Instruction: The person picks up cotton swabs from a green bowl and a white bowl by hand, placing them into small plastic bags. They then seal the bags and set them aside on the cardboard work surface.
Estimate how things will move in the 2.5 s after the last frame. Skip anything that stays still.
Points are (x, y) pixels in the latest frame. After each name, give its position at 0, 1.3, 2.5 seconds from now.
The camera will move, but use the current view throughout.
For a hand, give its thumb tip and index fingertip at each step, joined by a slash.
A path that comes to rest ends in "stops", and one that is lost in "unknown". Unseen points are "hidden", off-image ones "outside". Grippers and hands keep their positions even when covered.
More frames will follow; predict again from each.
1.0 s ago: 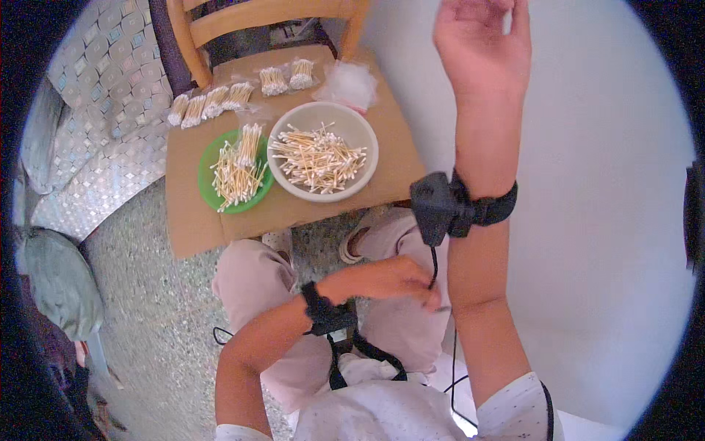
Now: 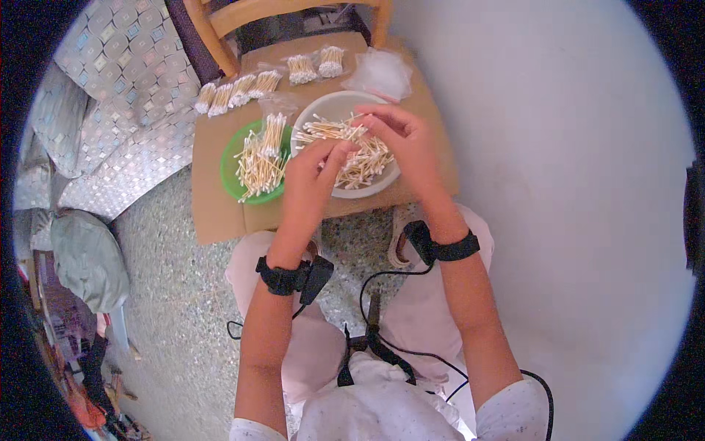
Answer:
small clear plastic bag of cotton swabs: (274, 129) (277, 129) (340, 122)
left hand: (349, 152)/(349, 150) (277, 133)/(267, 111) (329, 115)/(330, 98)
right hand: (364, 123)/(356, 114) (371, 121)/(373, 115) (357, 119)/(358, 102)

